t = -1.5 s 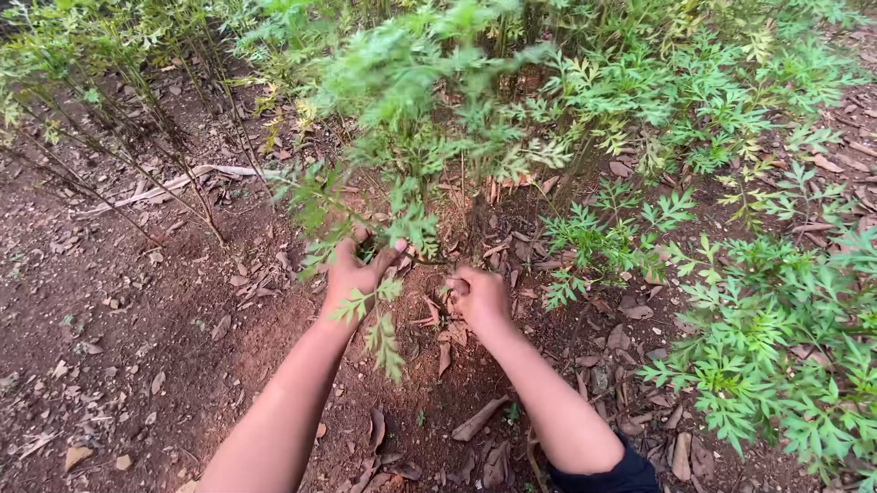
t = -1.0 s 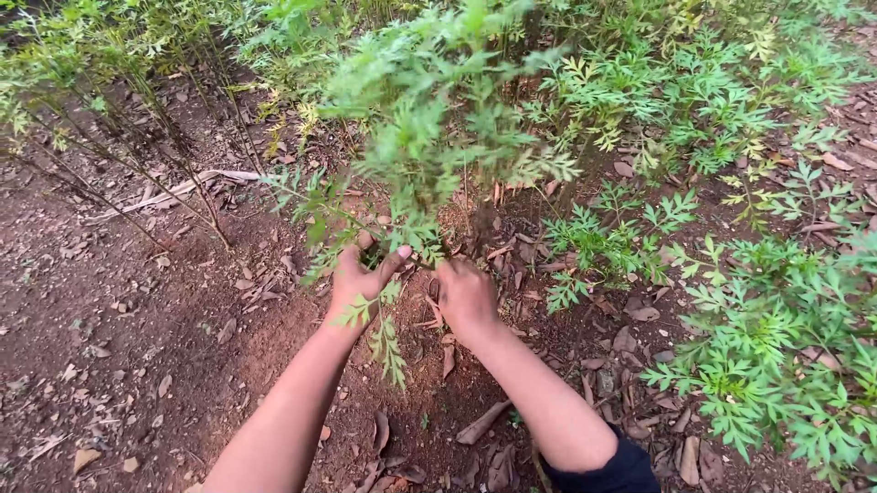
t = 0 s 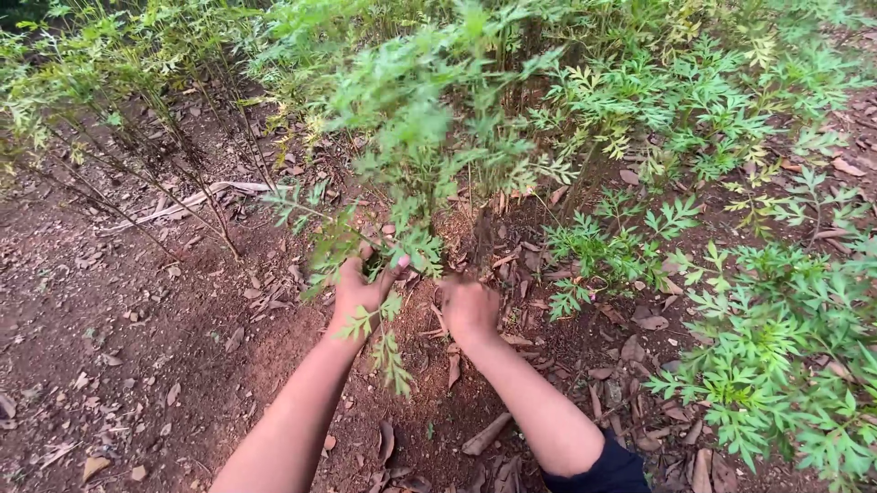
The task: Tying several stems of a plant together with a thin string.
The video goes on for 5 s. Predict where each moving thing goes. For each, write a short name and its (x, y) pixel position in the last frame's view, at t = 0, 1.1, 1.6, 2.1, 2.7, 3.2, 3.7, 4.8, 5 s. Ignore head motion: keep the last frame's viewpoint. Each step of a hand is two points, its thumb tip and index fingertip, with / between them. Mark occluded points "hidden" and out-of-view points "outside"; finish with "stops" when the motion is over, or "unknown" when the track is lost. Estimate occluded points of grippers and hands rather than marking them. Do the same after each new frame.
leafy green plant stems: (404, 153) (406, 159) (409, 168) (415, 174) (416, 178) (409, 177) (416, 175) stops
left hand: (395, 261)/(385, 262) (386, 263)/(384, 237) (411, 228)/(401, 196) (397, 223)/(406, 236) (423, 222)/(416, 243) (416, 235)/(416, 243) (408, 231)/(407, 244) (405, 264)/(407, 227) (426, 239)/(426, 222)
right hand: (448, 280)/(448, 289) (423, 214)/(417, 207) (423, 260)/(426, 219) (440, 249)/(436, 238) (434, 247)/(434, 242) (439, 231)/(429, 210) (434, 230)/(433, 224) (435, 223)/(437, 219) (439, 223)/(435, 217)

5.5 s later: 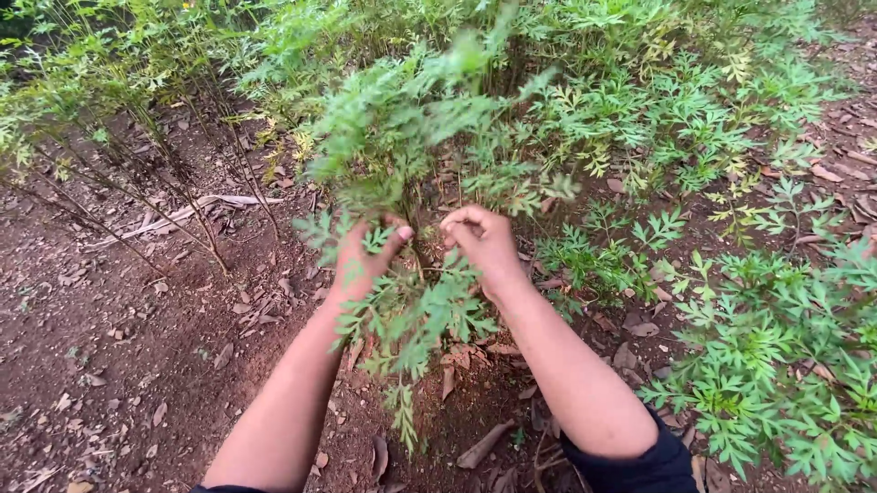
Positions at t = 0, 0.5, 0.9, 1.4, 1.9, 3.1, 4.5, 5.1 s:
leafy green plant stems: (386, 178) (387, 171) (376, 177) (404, 183) (407, 173) (398, 176) (374, 171) (374, 171)
leafy green plant stem: hidden (485, 155) (485, 155) hidden hidden hidden (480, 155) (447, 159)
left hand: (410, 230)/(394, 222) (406, 240)/(392, 235) (414, 241)/(406, 232) (426, 265)/(424, 259) (415, 255)/(416, 260) (416, 284)/(415, 259) (477, 336)/(482, 343) (448, 229)/(440, 225)
right hand: (450, 227)/(442, 224) (438, 243)/(428, 255) (444, 273)/(445, 275) (438, 274)/(437, 277) (440, 268)/(438, 270) (450, 275)/(453, 290) (484, 234)/(481, 232) (468, 247)/(464, 247)

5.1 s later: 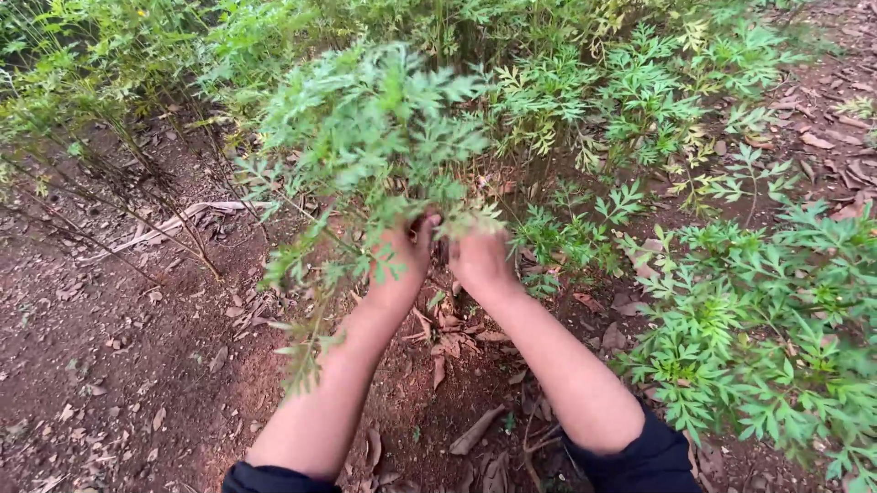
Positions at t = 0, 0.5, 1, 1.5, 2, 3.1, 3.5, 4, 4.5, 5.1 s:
leafy green plant stem: (425, 153) (417, 147) (424, 150) (421, 151) (436, 150) (435, 151) (426, 156) (415, 159) (412, 191) (470, 221)
left hand: (431, 224)/(423, 220) (411, 232)/(421, 227) (433, 235)/(433, 225) (434, 243)/(436, 235) (433, 225)/(435, 222) (434, 249)/(439, 246) (422, 252)/(428, 253) (423, 260)/(429, 259) (417, 267)/(416, 271) (437, 270)/(443, 259)
right hand: (452, 241)/(448, 241) (464, 238)/(460, 207) (456, 226)/(449, 237) (458, 234)/(449, 231) (466, 240)/(450, 234) (459, 249)/(451, 249) (448, 272)/(446, 247) (449, 271)/(442, 272) (446, 270)/(442, 264) (444, 269)/(441, 264)

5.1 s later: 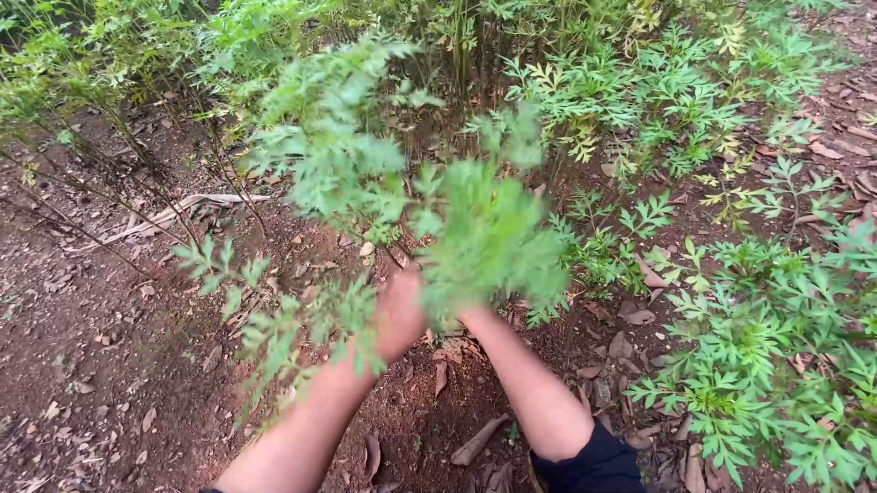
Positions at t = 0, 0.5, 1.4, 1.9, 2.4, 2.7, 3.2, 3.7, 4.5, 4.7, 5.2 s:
leafy green plant stems: (343, 171) (343, 171) (343, 171) (343, 171) (319, 171) (464, 146) hidden hidden hidden hidden hidden
leafy green plant stem: (480, 233) (457, 145) (457, 145) (457, 145) hidden hidden hidden hidden hidden hidden hidden
bunch of leafy green stems: hidden hidden hidden hidden hidden (376, 106) (426, 132) (394, 135) (385, 120) (394, 115) (384, 120)
left hand: (443, 282)/(449, 269) (435, 322)/(439, 321) (433, 318)/(428, 315) (403, 298)/(411, 298) (367, 291)/(371, 270) (363, 240)/(355, 208) (394, 196)/(390, 194) (339, 197)/(346, 190) (308, 161)/(321, 169) (338, 212)/(324, 171) (355, 186)/(353, 189)
right hand: (448, 277)/(444, 271) (444, 270)/(439, 270) (454, 307)/(452, 297) (419, 324)/(405, 319) (368, 249)/(370, 242) (411, 217)/(440, 183) (417, 193)/(421, 211) (385, 211)/(395, 199) (389, 186)/(394, 177) stops

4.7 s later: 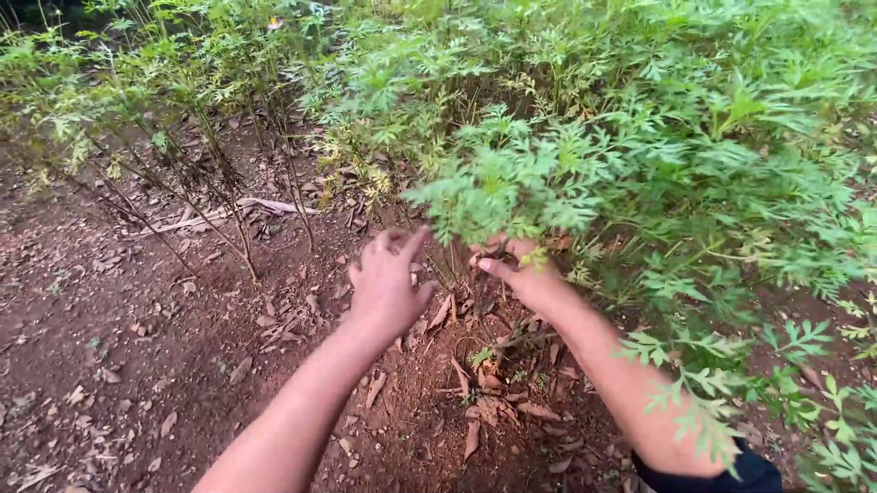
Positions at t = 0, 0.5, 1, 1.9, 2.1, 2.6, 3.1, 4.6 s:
bunch of leafy green stems: (491, 192) (479, 194) (485, 190) (489, 182) (494, 182) (477, 181) (497, 178) (490, 169)
left hand: (430, 281)/(423, 239) (451, 260)/(446, 260) (455, 274)/(460, 252) (472, 271)/(475, 278) (465, 272)/(474, 272) (459, 265)/(465, 267) (474, 295)/(477, 275) (455, 247)/(445, 215)
right hand: (485, 266)/(487, 247) (483, 258)/(485, 246) (517, 255)/(504, 259) (495, 265)/(492, 254) (502, 266)/(495, 257) (493, 260)/(488, 253) (512, 266)/(495, 266) (503, 253)/(502, 232)

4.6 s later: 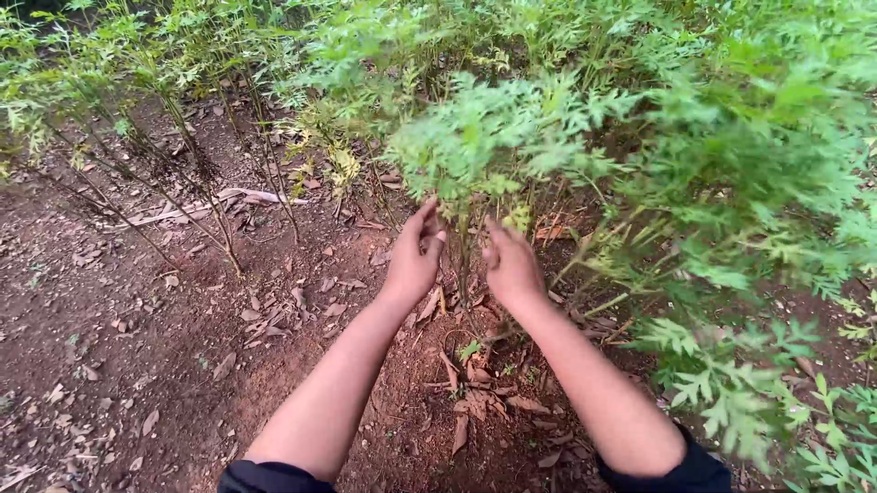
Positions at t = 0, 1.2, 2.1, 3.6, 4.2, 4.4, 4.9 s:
bunch of leafy green stems: (477, 153) (469, 163) (470, 164) (465, 183) (462, 174) stops
left hand: (441, 236)/(430, 202) (445, 225)/(436, 199) (436, 228)/(436, 216) (435, 261)/(435, 258) (435, 225)/(425, 213) (438, 227)/(418, 214) (439, 225)/(432, 221)
right hand: (491, 242)/(490, 219) (470, 237)/(470, 219) (474, 241)/(476, 221) (455, 240)/(457, 234) stops

